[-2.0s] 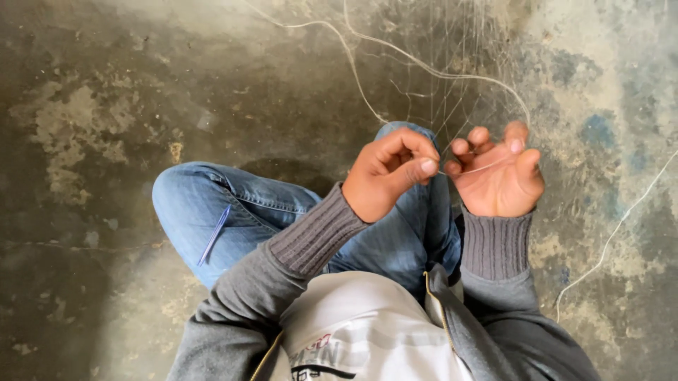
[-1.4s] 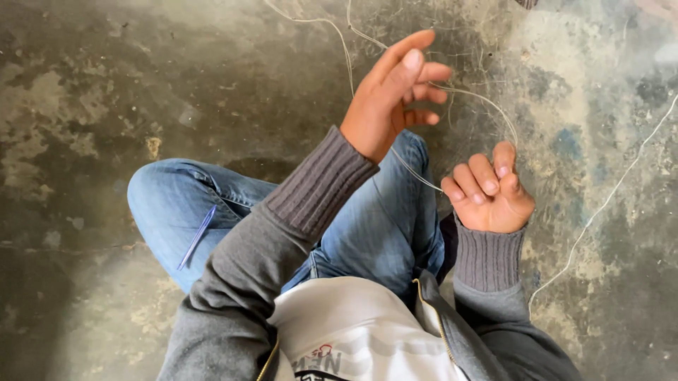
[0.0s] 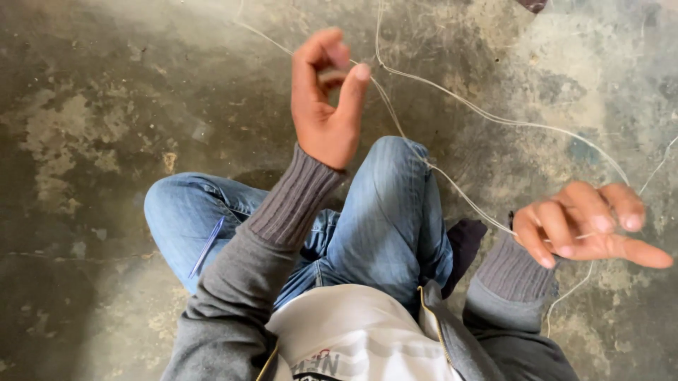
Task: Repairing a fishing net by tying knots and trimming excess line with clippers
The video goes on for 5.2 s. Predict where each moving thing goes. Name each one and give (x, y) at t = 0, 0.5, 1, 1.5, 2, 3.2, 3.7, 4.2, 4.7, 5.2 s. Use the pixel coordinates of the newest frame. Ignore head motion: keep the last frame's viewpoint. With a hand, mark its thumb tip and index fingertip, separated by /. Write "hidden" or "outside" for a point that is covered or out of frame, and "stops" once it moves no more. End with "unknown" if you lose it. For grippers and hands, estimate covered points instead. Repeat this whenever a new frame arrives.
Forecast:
clear fishing net with white edge cord: (418, 95) (435, 106) (364, 84) (344, 87) (307, 87) (243, 102) (237, 108) (237, 122) (238, 116) (244, 116)
left hand: (356, 69)/(341, 46) (399, 140)/(423, 129) (274, 139)/(280, 111) (302, 175)/(325, 175) (339, 219)/(352, 211) (271, 206)/(276, 191) (278, 212)/(283, 195) (245, 198)/(248, 168) (254, 214)/(280, 210) (246, 221)/(268, 214)
right hand: (674, 263)/(638, 233) (669, 236)/(632, 209) (556, 126)/(534, 121) (498, 95)/(491, 96) (376, 80)/(375, 83) (499, 87)/(403, 56) (322, 116)/(314, 123) (303, 162)/(303, 157) (308, 149)/(296, 171) (299, 81)/(293, 81)

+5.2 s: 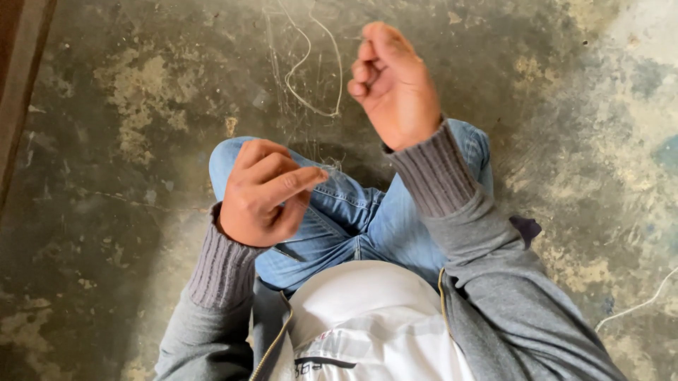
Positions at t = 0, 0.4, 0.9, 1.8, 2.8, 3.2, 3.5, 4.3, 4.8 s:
clear fishing net with white edge cord: (312, 74) (336, 74) (359, 74) (396, 79) (401, 76) (405, 76) (420, 72) (423, 71) (402, 69)
left hand: (304, 179)/(325, 175) (309, 164)/(324, 159) (320, 167)/(323, 162) (367, 173)/(362, 162) (365, 148)/(346, 175) (370, 161)/(346, 175) (368, 147)/(361, 131) (371, 145)/(374, 135) (368, 146)/(373, 137)
right hand: (372, 41)/(364, 42) (422, 96)/(411, 105) (488, 117)/(470, 114) (434, 147)/(464, 124) (427, 159)/(456, 144) (424, 161)/(452, 144) (447, 151)/(486, 141) (490, 145)/(505, 128) (461, 102)/(446, 83)

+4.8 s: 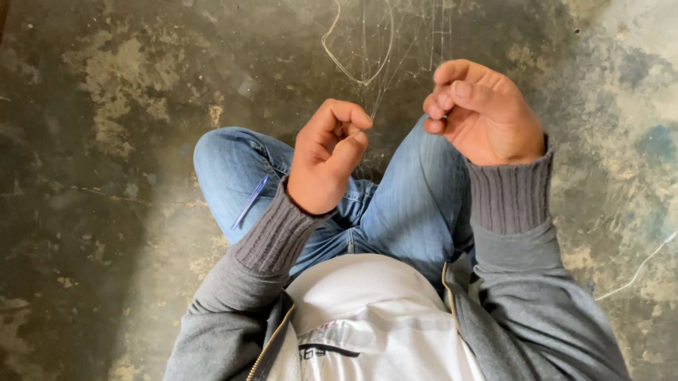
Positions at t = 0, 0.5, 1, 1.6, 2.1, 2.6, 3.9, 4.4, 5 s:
clear fishing net with white edge cord: (397, 53) (412, 50) (407, 53) (417, 60) (433, 60) (424, 59) (440, 59) (418, 64) (423, 64)
left hand: (361, 135)/(366, 125) (357, 134)/(362, 124) (376, 142)/(378, 129) (378, 143)/(373, 127) (388, 144)/(390, 126) (363, 124)/(367, 121) (373, 139)/(400, 136) (369, 145)/(390, 141) (369, 124)/(393, 117)
right hand: (457, 90)/(442, 69) (506, 107)/(499, 113) (418, 157)/(450, 123) (438, 155)/(473, 119) (456, 149)/(494, 115) (479, 131)/(512, 110) (558, 132)/(522, 127) (452, 128)/(491, 100) (470, 124)/(502, 104)

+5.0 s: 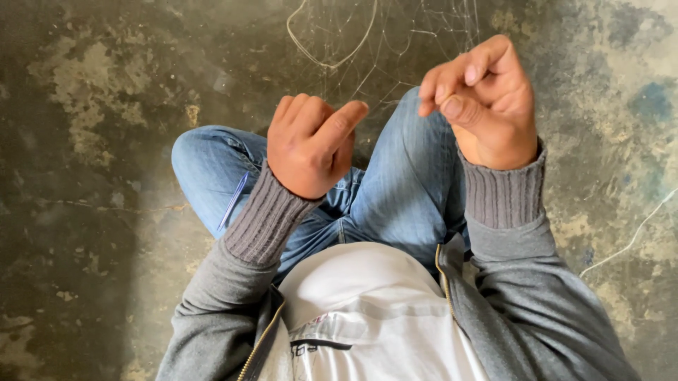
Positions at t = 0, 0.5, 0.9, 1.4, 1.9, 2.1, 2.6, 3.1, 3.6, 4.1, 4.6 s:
clear fishing net with white edge cord: (387, 44) (394, 44) (389, 43) (404, 44) (396, 45) (389, 46) (389, 45) (385, 47) (389, 45) (387, 46) (395, 47)
left hand: (339, 113)/(361, 103) (345, 127)/(367, 122) (345, 128)/(367, 123) (337, 130)/(361, 123) (337, 130)/(362, 121) (339, 130)/(363, 123) (337, 128)/(363, 117) (343, 128)/(364, 118) (343, 119)/(358, 113) (345, 117)/(358, 113) (336, 116)/(357, 100)
right hand: (443, 104)/(474, 79) (444, 98)/(468, 79) (466, 104)/(485, 80) (494, 109)/(513, 82) (479, 126)/(502, 91) (470, 113)/(493, 82) (456, 123)/(483, 94) (412, 103)/(453, 86) (440, 94)/(468, 78) (411, 106)/(456, 86) (427, 103)/(457, 89)

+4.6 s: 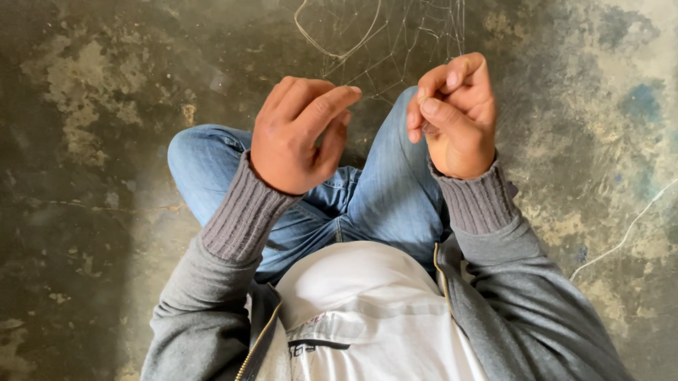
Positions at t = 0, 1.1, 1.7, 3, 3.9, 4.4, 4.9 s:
clear fishing net with white edge cord: (392, 44) (395, 48) (398, 52) (384, 52) (378, 61) stops
silver nail clippers: hidden hidden hidden (352, 189) (367, 187) stops
left hand: (334, 112)/(355, 96) (235, 218)/(225, 209) (262, 241)/(263, 236) (352, 201)/(330, 182) (362, 208)/(356, 204) stops
right hand: (424, 100)/(453, 87) (410, 121)/(431, 99) (407, 130)/(427, 103) (400, 156)/(421, 127) (394, 170)/(414, 134) (389, 171)/(411, 134) (385, 173)/(407, 134)

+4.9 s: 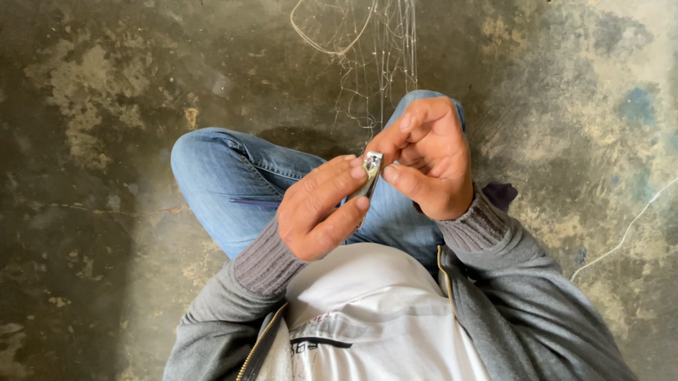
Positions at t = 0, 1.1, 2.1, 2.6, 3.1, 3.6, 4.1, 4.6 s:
clear fishing net with white edge cord: (376, 58) (369, 59) (372, 61) (377, 61) (393, 56) (378, 60) (364, 62) (365, 61)
silver nail clippers: (368, 182) (363, 184) (354, 170) (349, 169) (368, 170) (359, 158) stops
left hand: (364, 203)/(360, 198) (363, 210)/(360, 202) (366, 185)/(358, 152) (338, 175)/(366, 178) (367, 179)/(374, 163) (359, 168)/(366, 158) stops
right hand: (387, 168)/(410, 128) (384, 169)/(404, 133) (378, 162)/(405, 126) (382, 160)/(407, 128) (392, 139)/(424, 110) (377, 152)/(406, 117) (370, 156)/(394, 123) (369, 157)/(393, 124)

